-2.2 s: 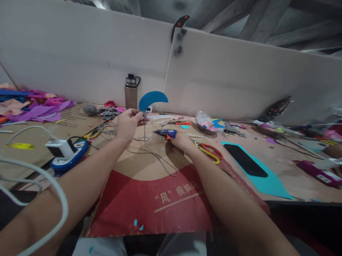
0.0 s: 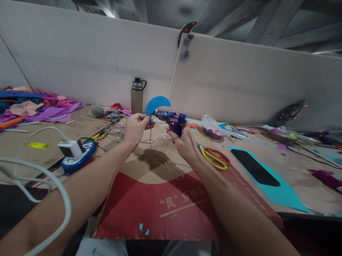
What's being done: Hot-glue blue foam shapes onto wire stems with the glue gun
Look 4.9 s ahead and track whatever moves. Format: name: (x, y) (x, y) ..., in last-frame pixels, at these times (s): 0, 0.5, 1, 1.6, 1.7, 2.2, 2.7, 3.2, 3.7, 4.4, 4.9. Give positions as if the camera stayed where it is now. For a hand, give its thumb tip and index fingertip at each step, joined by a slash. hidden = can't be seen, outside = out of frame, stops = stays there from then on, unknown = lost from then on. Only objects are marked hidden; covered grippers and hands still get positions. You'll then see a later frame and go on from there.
blue foam crescent: (157, 102) (156, 101) (155, 99) (161, 103) (161, 104) (167, 105) (173, 105) (175, 106) (163, 118) (155, 112) (155, 110)
dark blue glue gun: (174, 119) (177, 119) (179, 119) (170, 133) stops
thin gray twine: (151, 141) (151, 141) (151, 140) (148, 141) (148, 142) (164, 150) (165, 153) stops

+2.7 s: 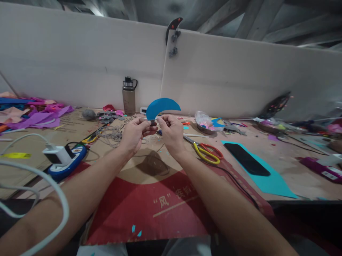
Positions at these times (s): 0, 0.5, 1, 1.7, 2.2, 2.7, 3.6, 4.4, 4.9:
blue foam crescent: (161, 104) (163, 105) (153, 118) (144, 112) (144, 110) (152, 117) (149, 135) (139, 121) (114, 107)
thin gray twine: (157, 153) (157, 152) (158, 152) (159, 152) (159, 152) (154, 158) (161, 160) (160, 158) (142, 157)
left hand: (152, 121)/(148, 123) (153, 124)/(150, 123) (157, 125)/(156, 126) (157, 124)/(155, 128) (156, 124)/(154, 127) (147, 131)/(152, 124) (157, 142)/(156, 140) (146, 125)/(143, 127) (124, 107)/(119, 111)
right hand: (159, 117)/(158, 121) (160, 118)/(158, 123) (157, 121)/(157, 125) (158, 125)/(158, 126) (160, 124)/(158, 126) (166, 127)/(169, 130) (162, 139)/(162, 139) (154, 136)/(152, 136) (169, 136)/(174, 140)

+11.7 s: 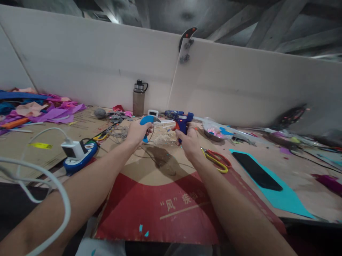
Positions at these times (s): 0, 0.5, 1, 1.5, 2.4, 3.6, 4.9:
blue foam crescent: (146, 119) (147, 119) (149, 118) (154, 123) (161, 129) stops
dark blue glue gun: (181, 118) (171, 139) stops
thin gray twine: (151, 154) (152, 157) (159, 153) (169, 158) stops
left hand: (152, 124)/(151, 125) (155, 123)/(154, 125) (153, 122)/(154, 124) (159, 129)/(159, 130) (167, 134)/(165, 137) (169, 130)/(164, 130) (168, 132)/(166, 132)
right hand: (177, 129)/(179, 124) (178, 134)/(181, 136) (156, 130)/(161, 125) (169, 126)/(167, 129) (174, 123)/(175, 128) (171, 128)/(175, 126) (171, 124)/(173, 131)

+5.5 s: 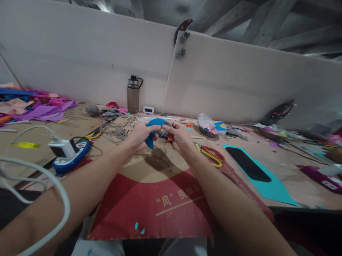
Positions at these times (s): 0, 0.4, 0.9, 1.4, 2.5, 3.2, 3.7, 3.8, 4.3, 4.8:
blue foam crescent: (153, 123) (154, 123) (160, 125) (160, 118) (141, 110) (147, 112) (138, 109) (138, 109) (134, 108) (135, 108)
dark blue glue gun: (165, 135) (165, 135) (165, 135) (165, 135) (165, 135) (165, 135) (165, 135) (165, 135) (170, 137) (174, 124)
thin gray twine: (165, 153) (166, 153) (165, 155) (164, 155) (167, 152) (168, 151) (167, 150) (167, 150) (155, 148) (151, 146)
left hand: (163, 128)/(160, 128) (163, 128)/(161, 128) (158, 122)/(150, 119) (158, 126)/(156, 127) (156, 120)/(155, 119) (161, 124)/(159, 122) (154, 118)/(151, 119) (154, 118)/(150, 119) (150, 116)/(145, 117) (149, 118)/(146, 119)
right hand: (163, 125)/(165, 127) (166, 121)/(167, 127) (168, 122)/(168, 124) (163, 131)/(157, 128) (162, 126)/(165, 118) (165, 123)/(167, 128) (163, 127)/(163, 132) (162, 127)/(162, 133) (174, 132)/(177, 138) (175, 132)/(176, 128)

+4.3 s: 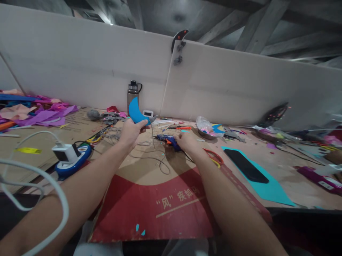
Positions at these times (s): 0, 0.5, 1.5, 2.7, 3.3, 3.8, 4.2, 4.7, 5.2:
dark blue glue gun: (169, 140) (173, 128) (166, 122) stops
right hand: (173, 136)/(176, 141) (174, 135)/(175, 131) (165, 133)/(163, 128) stops

